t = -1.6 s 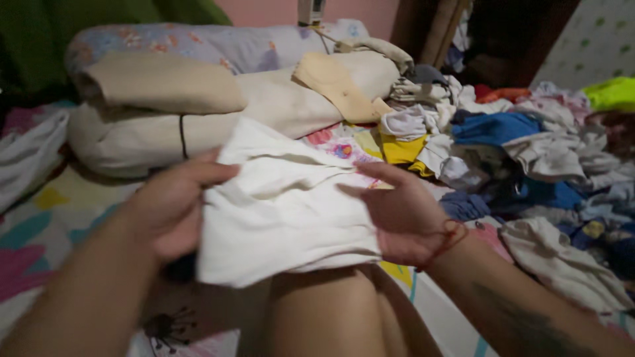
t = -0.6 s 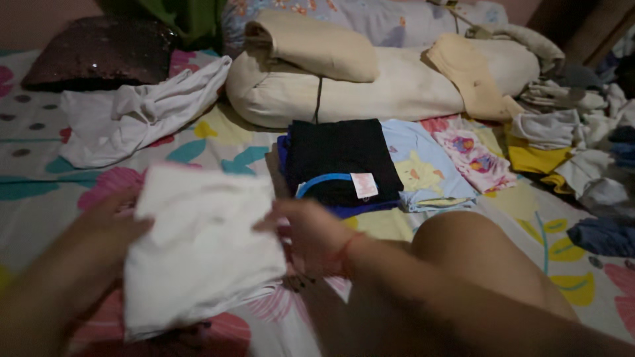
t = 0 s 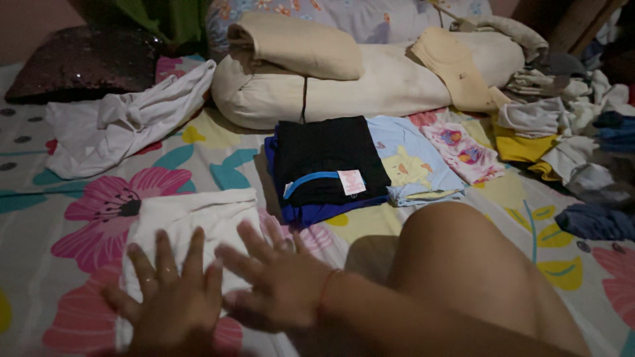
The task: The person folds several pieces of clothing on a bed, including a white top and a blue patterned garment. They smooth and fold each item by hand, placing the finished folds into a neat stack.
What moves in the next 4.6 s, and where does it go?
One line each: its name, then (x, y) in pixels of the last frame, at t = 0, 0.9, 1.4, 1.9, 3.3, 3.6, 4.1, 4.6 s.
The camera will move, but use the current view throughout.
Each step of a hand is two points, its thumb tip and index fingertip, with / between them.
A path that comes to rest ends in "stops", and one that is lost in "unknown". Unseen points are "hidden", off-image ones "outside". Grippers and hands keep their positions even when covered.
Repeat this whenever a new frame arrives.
off-white tank top with pink bow: hidden outside outside outside outside outside (619, 337) (627, 334)
left hand: (219, 264)/(196, 224) outside outside outside outside (552, 225)/(570, 220) (489, 248)/(489, 231) (501, 303)/(524, 273)
right hand: (230, 303)/(219, 251) outside outside outside outside outside outside outside

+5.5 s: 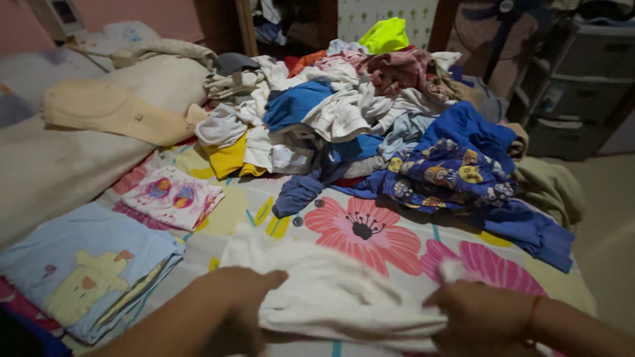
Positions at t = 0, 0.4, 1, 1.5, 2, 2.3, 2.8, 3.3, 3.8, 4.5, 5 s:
off-white tank top with pink bow: (342, 296) (362, 137) (342, 263) (343, 239) (350, 248) (353, 251) (355, 253) (354, 253) (350, 257) (346, 260) (345, 283)
left hand: (256, 334)/(276, 275) (231, 141)/(229, 114) (195, 307)/(210, 287) (237, 251)/(224, 230) (236, 257)/(240, 249) (230, 255)/(235, 227) (240, 264)/(239, 239) (235, 268)/(241, 248) (232, 283)/(236, 270) (224, 291)/(227, 261) (215, 301)/(220, 273)
right hand: (445, 336)/(425, 311) (476, 160)/(479, 124) (477, 307)/(471, 306) (464, 273)/(465, 255) (488, 285)/(480, 274) (497, 298)/(499, 289) (499, 273)/(496, 247) (496, 302)/(495, 303) (477, 305)/(473, 288) (471, 294)/(470, 284) (468, 307)/(473, 305)

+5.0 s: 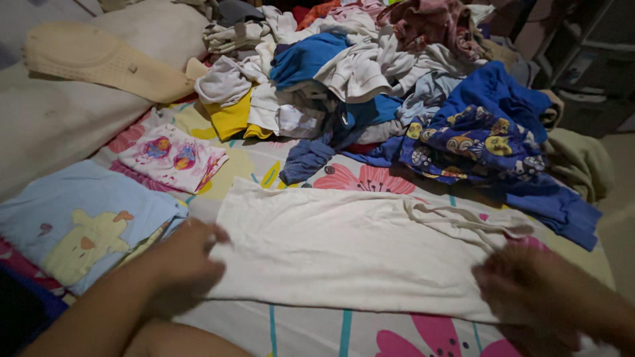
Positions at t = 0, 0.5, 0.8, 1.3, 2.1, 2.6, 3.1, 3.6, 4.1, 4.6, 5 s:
off-white tank top with pink bow: (352, 251) (345, 253) (346, 255) (344, 264) (356, 252) (353, 252) (354, 252) (352, 255) (353, 255) (365, 250) (349, 250)
left hand: (217, 265)/(222, 236) (250, 199)/(243, 181) (243, 188)/(239, 187) (202, 224)/(209, 220) (220, 231)/(198, 228) (207, 224)/(176, 215) (437, 307)/(446, 293) (466, 292)/(460, 286) (457, 278)/(451, 246) (263, 217)/(225, 205) (217, 221)/(209, 229)
right hand: (480, 280)/(485, 278) (416, 209)/(422, 195) (430, 200)/(438, 195) (470, 242)/(462, 227) (505, 223)/(505, 207) (530, 284)/(526, 253) (556, 323)/(546, 283) (559, 293)/(545, 290) (552, 274)/(550, 275) (402, 294)/(405, 244) (362, 299)/(363, 252)

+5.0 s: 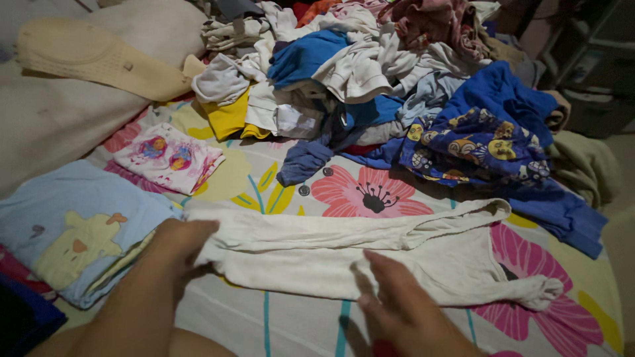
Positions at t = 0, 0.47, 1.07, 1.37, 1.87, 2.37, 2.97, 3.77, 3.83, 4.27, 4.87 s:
off-white tank top with pink bow: (352, 253) (378, 237) (393, 250) (394, 254) (372, 232) (414, 243) (414, 247) (398, 187) (394, 179) (317, 169) (172, 131)
left hand: (220, 221)/(212, 228) (389, 227)/(370, 203) (331, 234)/(305, 223) (335, 234)/(319, 234) (365, 187)/(351, 182) (463, 215)/(439, 196) (381, 228)/(377, 226) (421, 216)/(413, 200) (427, 218)/(419, 202) (259, 186)/(307, 195) (146, 119)/(151, 106)
right hand: (364, 304)/(366, 256) (427, 214)/(384, 218) (431, 242)/(443, 212) (386, 263)/(392, 221) (347, 280)/(344, 235) (434, 238)/(410, 226) (408, 254)/(380, 234) (407, 177)/(368, 199) (400, 177)/(364, 196) (349, 129)/(314, 141) (202, 106)/(191, 120)

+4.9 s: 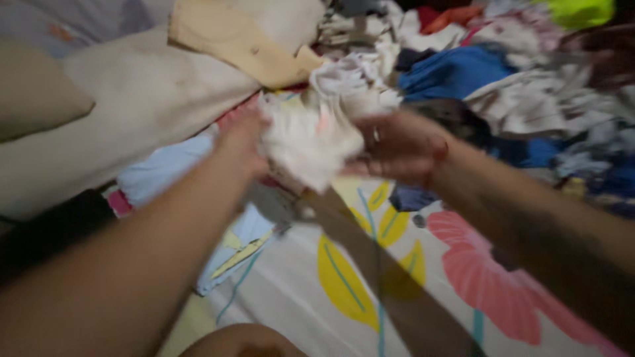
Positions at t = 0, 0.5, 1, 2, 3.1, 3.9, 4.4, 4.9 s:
off-white tank top with pink bow: (310, 139) (284, 139) stops
bright white sleeveless top: (521, 101) (521, 101) (536, 99) (568, 212) (571, 259) (558, 256) (582, 280) (480, 292)
left hand: (272, 115)/(278, 102) (266, 128)/(240, 127) (425, 149)/(407, 120) (573, 309)/(580, 276) outside/(598, 196) outside (579, 189)/(584, 194) (449, 209)/(449, 193)
right hand: (353, 120)/(331, 131) (327, 156)/(321, 163) (496, 138)/(498, 106) (626, 156)/(576, 168) outside outside outside outside

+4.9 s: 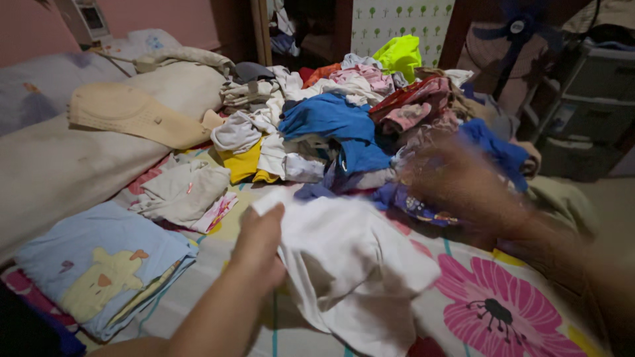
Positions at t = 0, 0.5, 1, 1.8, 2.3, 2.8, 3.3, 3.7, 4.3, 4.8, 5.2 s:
bright white sleeveless top: (352, 268) (343, 246) (327, 266) (361, 251) (368, 300) (388, 299) (393, 212) (377, 252) (383, 262) (374, 269) (376, 268)
left hand: (284, 204)/(290, 196) (298, 209)/(280, 196) (253, 193)/(266, 188) (260, 273)/(256, 266) (300, 252)/(303, 237) (354, 255)/(350, 222) (303, 134)/(306, 123) (288, 271)/(297, 252) (306, 267)/(295, 255) (224, 255)/(208, 262) (325, 279)/(303, 248)
right hand: (410, 177)/(404, 150) (356, 270)/(346, 263) (376, 312)/(369, 274) (489, 275)/(479, 262) (457, 264)/(454, 237) (458, 266)/(446, 260) (521, 129)/(510, 133) (502, 277)/(495, 265) (477, 296)/(475, 279) (470, 311)/(465, 293) (466, 307)/(459, 302)

